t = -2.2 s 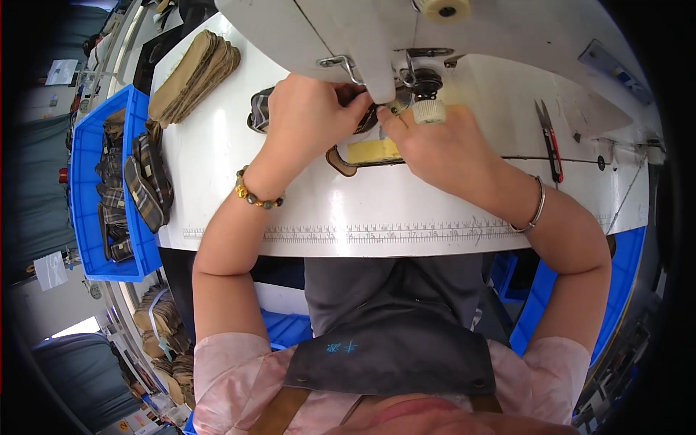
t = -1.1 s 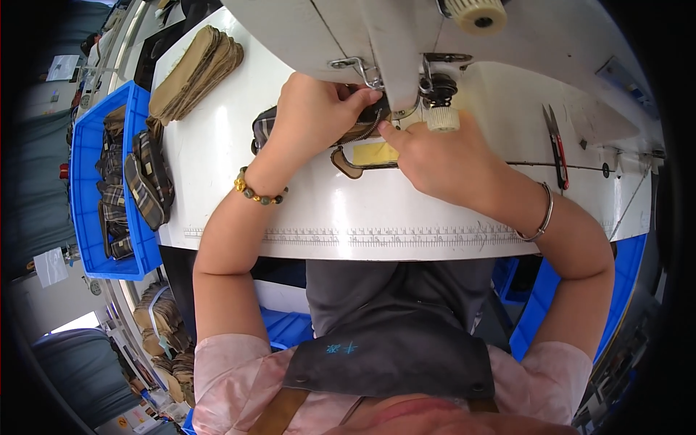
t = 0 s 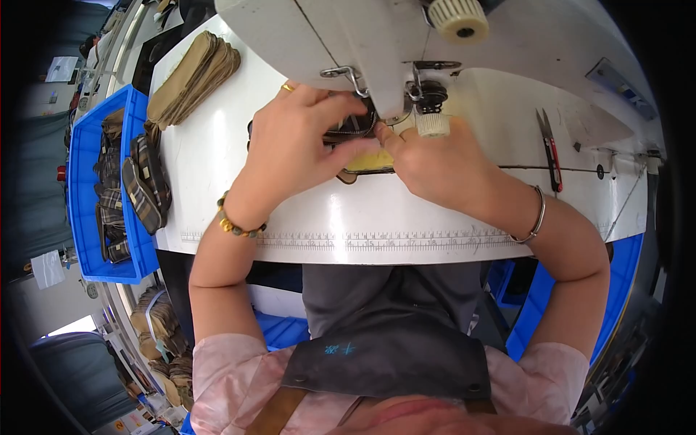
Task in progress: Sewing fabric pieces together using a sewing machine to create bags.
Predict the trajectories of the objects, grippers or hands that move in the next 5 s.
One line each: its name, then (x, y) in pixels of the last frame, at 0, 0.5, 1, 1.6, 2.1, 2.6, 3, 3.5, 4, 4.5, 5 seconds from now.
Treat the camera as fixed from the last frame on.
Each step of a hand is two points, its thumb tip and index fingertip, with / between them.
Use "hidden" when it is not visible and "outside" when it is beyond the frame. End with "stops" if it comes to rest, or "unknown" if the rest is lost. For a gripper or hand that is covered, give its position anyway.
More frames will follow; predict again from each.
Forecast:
plaid zippered pouch with tan lining: (315, 125) (313, 125) (311, 131) (314, 135) (317, 134) (324, 144) (320, 144) (333, 154) (343, 161) (342, 164) (337, 163)
left hand: (353, 134)/(353, 117) (333, 121)/(354, 114) (346, 130)/(364, 123) (351, 132)/(374, 123) (353, 119)/(369, 108) (347, 132)/(369, 120) (352, 133)/(372, 122) (357, 133)/(371, 117) (362, 138)/(371, 112) (348, 138)/(373, 114) (353, 140)/(374, 123)
right hand: (402, 154)/(398, 150) (403, 154)/(401, 150) (399, 155)/(394, 144) (399, 162)/(384, 139) (397, 147)/(394, 141) (404, 150)/(391, 137) (405, 149)/(385, 128) (402, 142)/(390, 131) (400, 138)/(399, 133) (405, 149)/(391, 137) (397, 152)/(392, 148)

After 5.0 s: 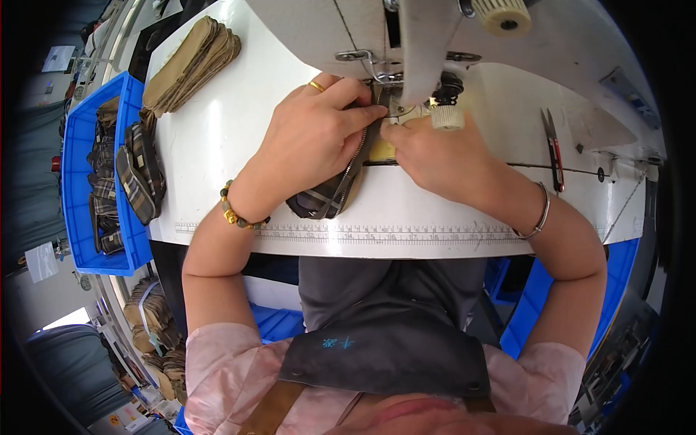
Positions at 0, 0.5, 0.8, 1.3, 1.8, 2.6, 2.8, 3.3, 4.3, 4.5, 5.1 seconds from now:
plaid zippered pouch with tan lining: (340, 152) (350, 156) (353, 156) (354, 158) (368, 157) (352, 148) (358, 149) (356, 149) (360, 143) (359, 120) (359, 119)
left hand: (358, 130)/(380, 113) (358, 127)/(380, 109) (362, 121)/(380, 104) (360, 128)/(378, 112) (371, 121)/(382, 105) (346, 123)/(329, 133) (358, 161)/(374, 141) (351, 168)/(372, 150) (370, 171)/(388, 151) (370, 138)/(388, 125) (370, 159)/(384, 147)
right hand: (402, 144)/(397, 139) (405, 143)/(404, 142) (406, 140)/(404, 138) (415, 143)/(414, 143) (416, 137)/(413, 137) (400, 186)/(402, 182) (402, 180)/(401, 176) (404, 211)/(410, 199) (412, 210)/(408, 187) (412, 188)/(404, 162) (412, 201)/(407, 180)

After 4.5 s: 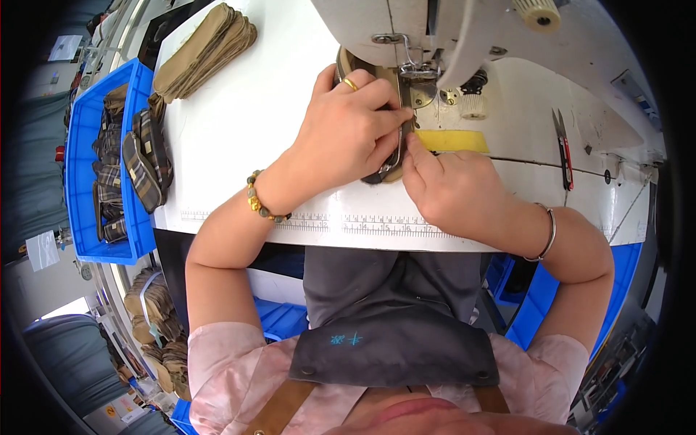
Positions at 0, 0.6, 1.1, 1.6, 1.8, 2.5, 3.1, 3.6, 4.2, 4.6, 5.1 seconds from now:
plaid zippered pouch with tan lining: (375, 112) (376, 111) (377, 112) (373, 96) (370, 83) (364, 86) (362, 82) (361, 84) (369, 89) (369, 91) (358, 77)
left hand: (386, 130)/(404, 119) (385, 150)/(400, 140) (384, 152)/(400, 146) (387, 125)/(398, 121) (390, 110)/(397, 106) (378, 130)/(393, 118) (380, 125)/(402, 106) (378, 117)/(384, 110) (392, 123)/(401, 118) (391, 122)/(400, 120) (388, 110)/(395, 106)
right hand: (426, 182)/(419, 155) (425, 195)/(422, 173) (422, 201)/(423, 182) (424, 174)/(416, 151) (422, 156)/(412, 134) (421, 153)/(412, 133) (427, 142)/(409, 114) (423, 145)/(401, 119) (421, 159)/(409, 134) (419, 159)/(407, 132) (422, 143)/(405, 118)

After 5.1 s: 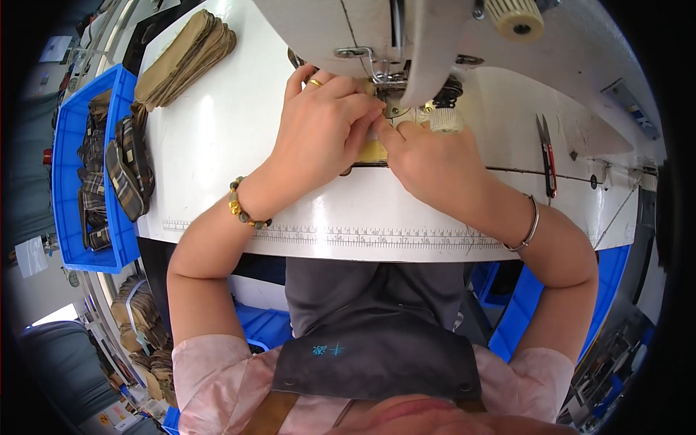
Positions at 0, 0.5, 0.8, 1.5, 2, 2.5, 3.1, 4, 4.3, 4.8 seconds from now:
plaid zippered pouch with tan lining: (337, 85) (335, 90) (333, 89) (325, 88) (321, 88) (321, 85) (318, 84) (316, 90) stops
left hand: (366, 118)/(374, 114) (357, 115)/(375, 103) (354, 117)/(374, 103) (365, 115)/(377, 101) (364, 113)/(377, 101) (344, 128)/(371, 100) (343, 123)/(369, 102) (358, 126)/(374, 103) (356, 122)/(378, 100) (360, 134)/(367, 119)
right hand: (402, 151)/(385, 126) (403, 146)/(394, 131) (400, 145)/(393, 132) (406, 140)/(389, 119) (403, 136)/(403, 129) (399, 138)/(409, 139) (397, 137)/(405, 135) (409, 132)/(407, 126) stops

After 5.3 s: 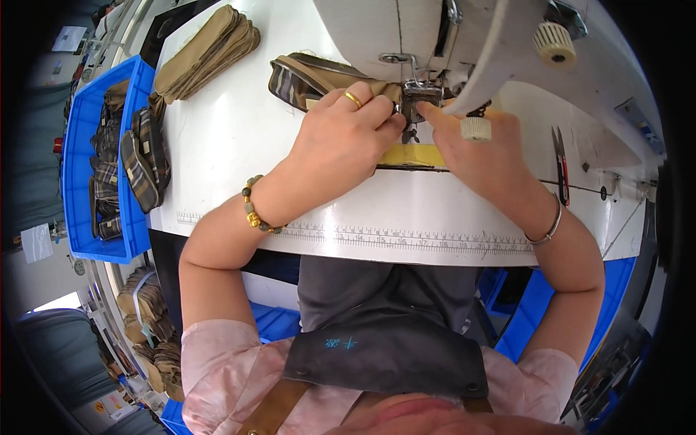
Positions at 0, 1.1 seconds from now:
plaid zippered pouch with tan lining: (341, 87) (335, 73)
left hand: (383, 136)/(390, 124) (379, 125)/(392, 110)
right hand: (444, 127)/(426, 106) (429, 138)/(430, 134)

